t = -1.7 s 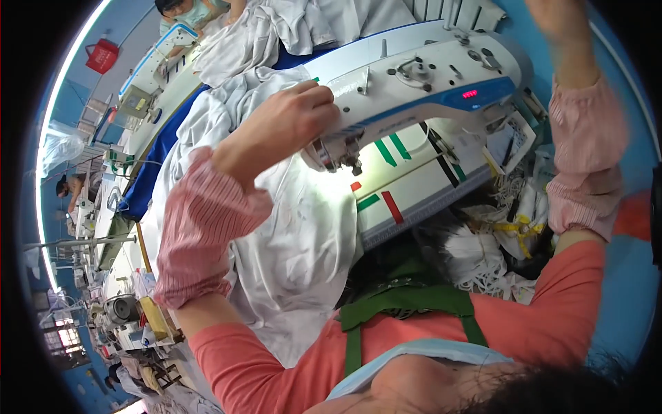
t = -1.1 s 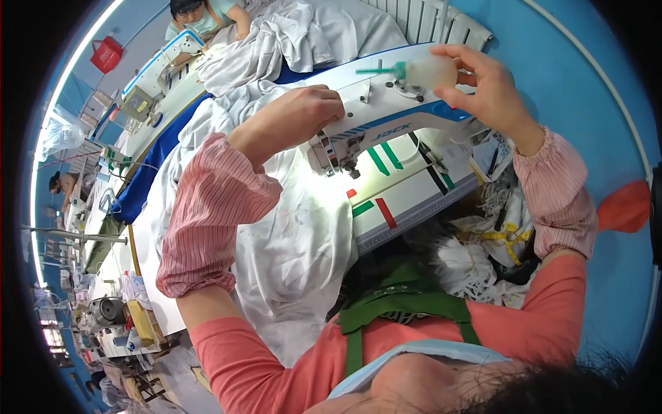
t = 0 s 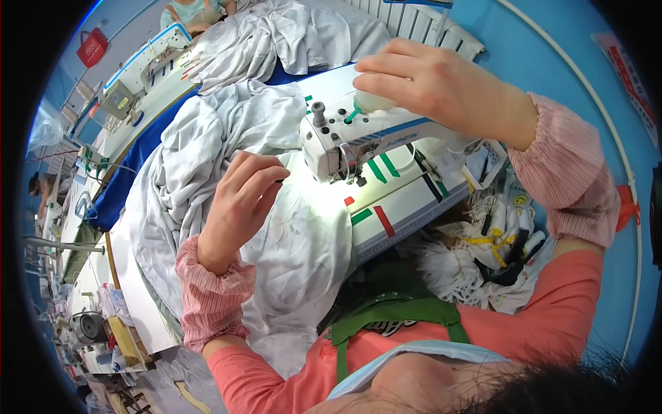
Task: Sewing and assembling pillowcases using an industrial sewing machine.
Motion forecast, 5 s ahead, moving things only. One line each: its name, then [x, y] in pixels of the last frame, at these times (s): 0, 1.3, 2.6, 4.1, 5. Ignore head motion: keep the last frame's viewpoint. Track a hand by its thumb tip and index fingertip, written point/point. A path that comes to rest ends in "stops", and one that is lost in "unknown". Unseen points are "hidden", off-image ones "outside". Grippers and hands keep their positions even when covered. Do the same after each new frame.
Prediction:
oil bottle with green nozzle: [371, 100] [371, 88] [474, 106] hidden hidden
small black rubber plug: [281, 181] [317, 138] [341, 118] hidden hidden
left hand: [275, 184]/[283, 171] [315, 146]/[322, 129] [326, 135]/[338, 124] [328, 173]/[343, 137] [317, 155]/[337, 133]
right hand: [397, 95]/[367, 79] [389, 83]/[359, 67] [483, 124]/[489, 89] unknown

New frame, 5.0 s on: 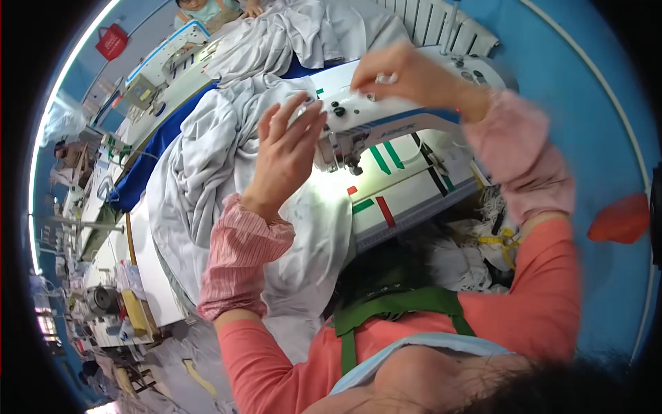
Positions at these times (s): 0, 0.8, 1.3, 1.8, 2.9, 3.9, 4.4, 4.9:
left hand: [313, 145]/[329, 124] [268, 224]/[271, 212] [273, 226]/[275, 214] [278, 229]/[281, 219] [278, 226]/[279, 218] [324, 127]/[332, 117] [314, 144]/[325, 131] [303, 163]/[312, 147]
right hand: [368, 90]/[356, 84] [348, 103]/[341, 101] [350, 102]/[345, 101] [356, 108]/[360, 100] [354, 109]/[349, 101] [350, 110]/[341, 106] [355, 113]/[342, 108] [354, 114]/[344, 107]

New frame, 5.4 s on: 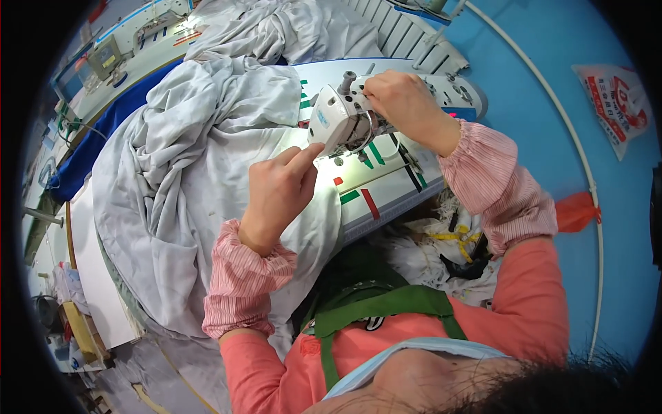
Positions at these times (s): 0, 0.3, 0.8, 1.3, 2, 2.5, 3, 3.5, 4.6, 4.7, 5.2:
light grey fabric pillowcase: [310, 219] [310, 219] [310, 219] [310, 219] [310, 219] [310, 219] [310, 219] [310, 219] [310, 219] [310, 219] [271, 249]
left hand: [310, 163]/[322, 146] [308, 173]/[320, 155] [299, 198]/[309, 184] [317, 149]/[329, 135] [344, 103]/[343, 101] [340, 104]/[348, 99] [326, 239]/[326, 233] [342, 286]/[348, 279] [308, 319]/[306, 312] [307, 323]/[303, 317] [281, 302]/[275, 293]
right hand: [371, 98]/[372, 93] [374, 99]/[375, 93] [383, 106]/[371, 99] [391, 92]/[379, 83] [368, 98]/[371, 99] [375, 104]/[370, 94] [409, 190]/[403, 184] [398, 269]/[397, 273] [388, 275]/[391, 275] [368, 276]/[371, 273] [304, 266]/[295, 255]

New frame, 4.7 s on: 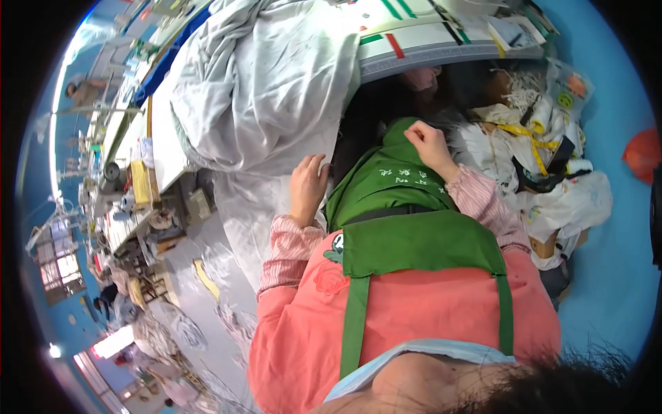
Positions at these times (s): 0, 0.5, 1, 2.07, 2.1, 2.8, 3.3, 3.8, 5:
light grey fabric pillowcase: [300, 88] [290, 78] [297, 68] [311, 94] [312, 95] [315, 92] [320, 80] [320, 71] [312, 76]
left hand: [326, 166]/[323, 158] [299, 134]/[294, 123] [285, 109]/[274, 111] [350, 123]/[338, 136] [358, 134]/[342, 144] [380, 176]/[369, 179] [282, 84]/[266, 73] [276, 62]/[259, 54] [262, 17]/[248, 20]
right hand: [406, 133]/[411, 134] [322, 98]/[310, 84] [346, 107]/[355, 104] [372, 232]/[370, 229] [371, 232]/[369, 228] [394, 152]/[392, 142] [398, 136]/[391, 131] [385, 98]/[379, 92] [365, 32]/[358, 28]

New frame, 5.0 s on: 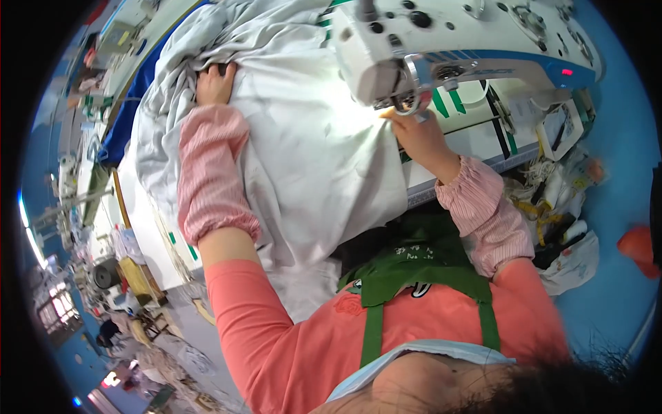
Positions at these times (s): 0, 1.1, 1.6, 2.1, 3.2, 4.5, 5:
light grey fabric pillowcase: [316, 166] [291, 234] [330, 315] [355, 376] [370, 361] [479, 277] [435, 281]
left hand: [234, 64]/[216, 66] [267, 206]/[248, 186] [335, 273]/[328, 275] [366, 304]/[365, 308] [248, 267]/[248, 267] [348, 186]/[359, 167] [354, 187]/[363, 167]
right hand: [393, 122]/[384, 117] [384, 206]/[387, 178] [381, 293]/[378, 289] [409, 306]/[403, 292] [433, 289]/[436, 296] [393, 348]/[396, 342] [422, 299]/[425, 296]

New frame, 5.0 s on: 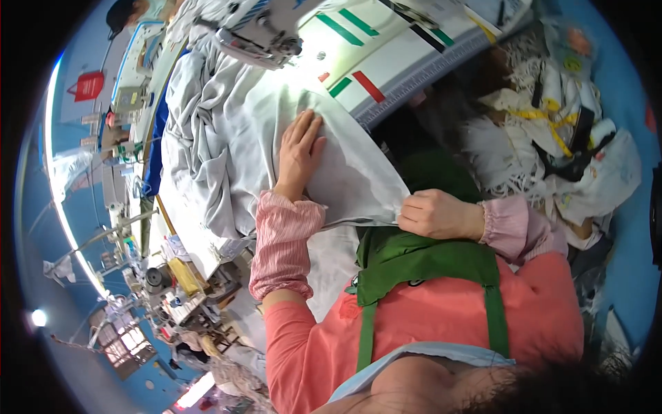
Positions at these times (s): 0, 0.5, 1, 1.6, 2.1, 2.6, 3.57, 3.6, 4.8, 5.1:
light grey fabric pillowcase: [331, 160] [317, 143] [308, 124] [313, 125] [313, 127] [287, 129] stops
white fabric label: hidden hidden hidden hidden hidden hidden [402, 59] [403, 72] [377, 111] [396, 87]
left hand: [319, 137]/[317, 117] [309, 113]/[306, 95] [288, 90]/[284, 76] [281, 84]/[278, 71] [272, 120]/[270, 102] [304, 165]/[303, 137] [379, 92]/[356, 59] [377, 88]/[361, 61] [350, 98]/[352, 99] [367, 80]/[368, 82]
right hand: [410, 226]/[411, 222] [395, 191]/[396, 187] [372, 158]/[370, 151] [375, 147]/[369, 142] [417, 84]/[417, 80] [468, 6]/[466, 4] [420, 43]/[419, 41] [411, 52]/[409, 48] [409, 124]/[400, 118] [430, 100]/[424, 92]

